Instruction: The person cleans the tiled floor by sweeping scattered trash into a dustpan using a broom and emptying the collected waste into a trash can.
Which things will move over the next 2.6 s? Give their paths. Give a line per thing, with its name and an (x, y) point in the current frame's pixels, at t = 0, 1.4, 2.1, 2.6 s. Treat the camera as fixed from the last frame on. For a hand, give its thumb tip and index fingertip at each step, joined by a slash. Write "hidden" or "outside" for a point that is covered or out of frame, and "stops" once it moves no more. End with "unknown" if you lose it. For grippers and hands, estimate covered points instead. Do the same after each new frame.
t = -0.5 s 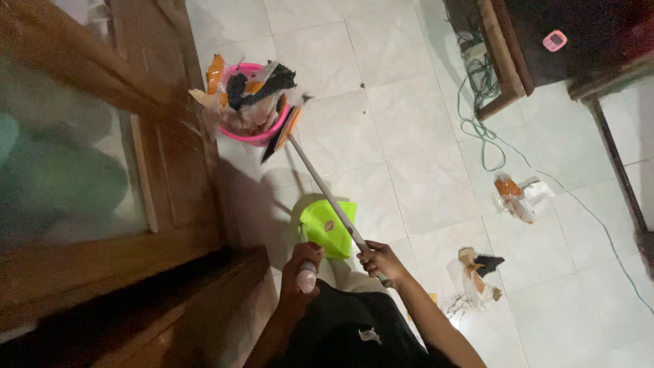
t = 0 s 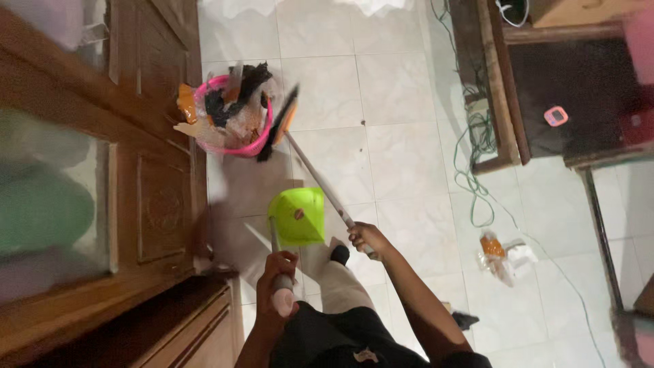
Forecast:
broom with orange and black head: (307, 164) (384, 271) (248, 247) (370, 253)
green long-handled dustpan: (296, 219) (255, 286) (246, 308) (244, 293)
pink trash basket: (235, 116) (211, 134) stops
left hand: (300, 294)/(294, 271) (244, 352)/(249, 314) outside/(254, 342) (246, 358)/(247, 323)
right hand: (349, 230)/(349, 231) outside (314, 290)/(313, 290) (390, 323)/(388, 320)

